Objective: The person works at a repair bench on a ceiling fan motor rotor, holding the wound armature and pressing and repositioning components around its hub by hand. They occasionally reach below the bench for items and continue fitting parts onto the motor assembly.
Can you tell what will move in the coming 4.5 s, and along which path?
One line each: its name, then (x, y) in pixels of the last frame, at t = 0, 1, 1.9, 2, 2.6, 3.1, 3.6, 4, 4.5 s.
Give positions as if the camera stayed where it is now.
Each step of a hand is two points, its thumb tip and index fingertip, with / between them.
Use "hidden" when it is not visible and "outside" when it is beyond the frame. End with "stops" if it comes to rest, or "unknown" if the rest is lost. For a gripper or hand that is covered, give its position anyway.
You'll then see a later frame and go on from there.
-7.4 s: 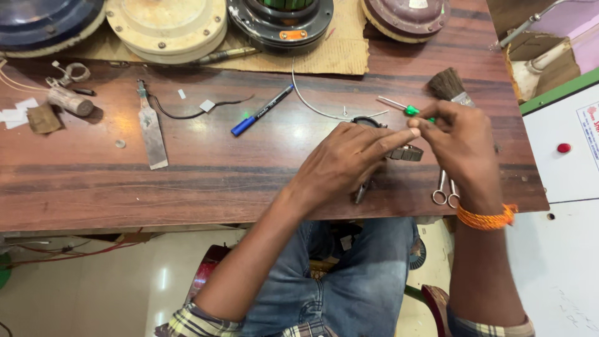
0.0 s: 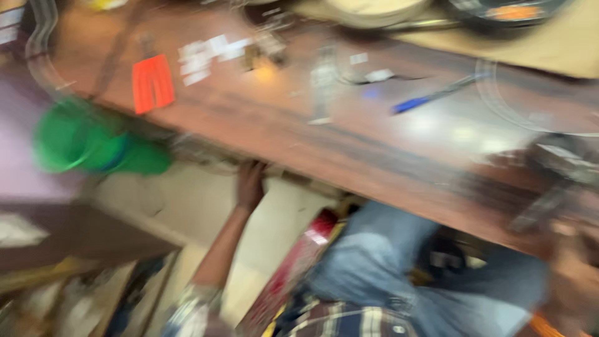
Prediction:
wound fan armature with steel shaft: (565, 161) (538, 167) (558, 172) (560, 178) (549, 181) (547, 179) (546, 178) (545, 176) (534, 168)
left hand: (264, 171)/(270, 155) (566, 234)/(571, 221) (583, 210)/(574, 197) (594, 219)/outside (577, 210)/outside (577, 207)/outside (550, 249)/(586, 227) (568, 232)/(561, 223) (566, 211)/(547, 210)

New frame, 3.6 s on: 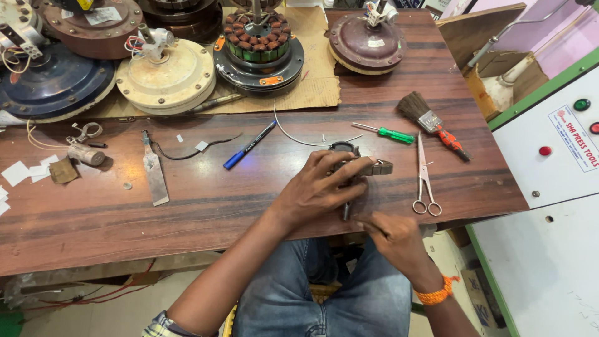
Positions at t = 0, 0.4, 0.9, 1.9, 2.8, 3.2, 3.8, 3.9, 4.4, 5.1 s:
left hand: (353, 211)/(358, 186) (358, 194)/(351, 191) (351, 182)/(341, 186) (354, 180)/(367, 154) (344, 182)/(363, 155) (337, 201)/(356, 185) (347, 186)/(338, 188) (348, 185)/(339, 188) (349, 178)/(339, 177) (354, 181)/(362, 156)
right hand: (365, 225)/(363, 218) (383, 202)/(386, 197) (363, 147)/(365, 144) (379, 174)/(381, 166) (365, 210)/(358, 206) (364, 230)/(360, 223) (369, 170)/(377, 170) (363, 159)/(369, 158) (379, 146)/(381, 143) (380, 184)/(384, 181)

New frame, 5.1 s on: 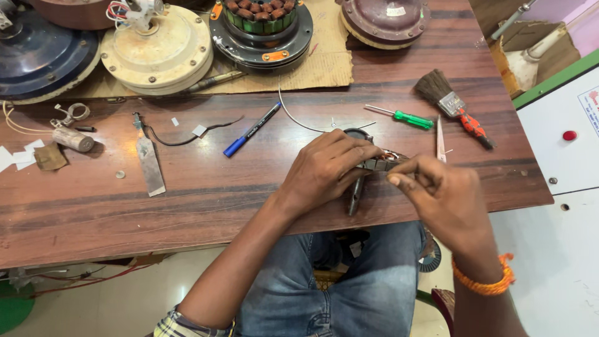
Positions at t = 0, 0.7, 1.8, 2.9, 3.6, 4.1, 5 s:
left hand: (368, 175)/(379, 148) (365, 195)/(363, 183) (367, 180)/(358, 178) (359, 172)/(381, 149) (364, 187)/(356, 183) (362, 178)/(353, 185) (369, 178)/(365, 169)
right hand: (396, 178)/(400, 174) (389, 212)/(391, 203) (390, 136)/(394, 136) (381, 191)/(380, 187) (391, 200)/(397, 195) (376, 142)/(380, 141) (387, 135)/(391, 134)

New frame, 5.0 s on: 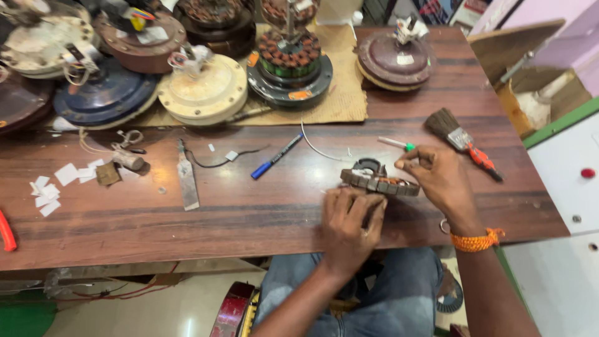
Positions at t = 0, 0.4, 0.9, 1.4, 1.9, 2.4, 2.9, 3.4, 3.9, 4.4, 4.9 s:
left hand: (382, 200)/(378, 192) (383, 200)/(394, 178) (371, 199)/(387, 171) (373, 202)/(391, 175) (370, 198)/(391, 176) (371, 198)/(390, 171) (359, 223)/(377, 207) (377, 211)/(371, 207) (372, 201)/(366, 202) (379, 194)/(370, 193) (381, 208)/(386, 184)
right hand: (400, 164)/(403, 164) (419, 165)/(418, 167) (416, 191)/(413, 191) (405, 199)/(404, 196) (389, 211)/(387, 202) (386, 222)/(380, 211) (385, 249)/(380, 236) (396, 204)/(404, 201) (389, 164)/(392, 163) (398, 168)/(399, 171) (402, 155)/(405, 158)

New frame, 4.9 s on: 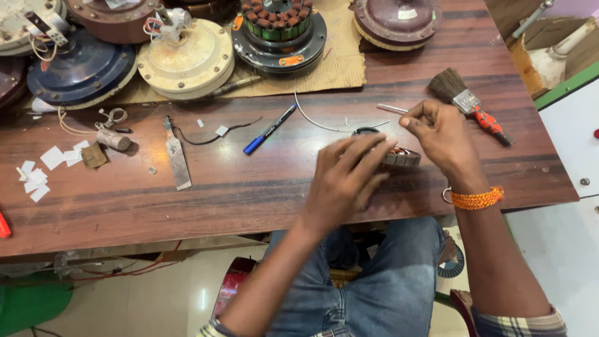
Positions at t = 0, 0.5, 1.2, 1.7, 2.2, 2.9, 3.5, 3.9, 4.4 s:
wound fan armature with steel shaft: (384, 156) (379, 158) (383, 154) (374, 151) (374, 151) (374, 151) (374, 151) (371, 147) (370, 141)
blue-capped marker pen: (271, 129) (271, 129) (271, 129) (274, 120) (361, 285) hidden hidden (449, 247) hidden
left hand: (379, 176)/(383, 151) (375, 171)/(388, 146) (373, 172)/(390, 136) (263, 141)/(257, 129) (342, 294)/(340, 279) (307, 263)/(312, 260) (311, 166)/(320, 164) (322, 159)/(349, 133) (303, 169)/(329, 166)
right hand: (403, 120)/(406, 123) (412, 162)/(413, 164) (380, 198)/(382, 193) (393, 245)/(402, 229) (390, 286)/(357, 260) (432, 278)/(416, 270) (487, 238)/(471, 234) (454, 246)/(452, 235) unknown

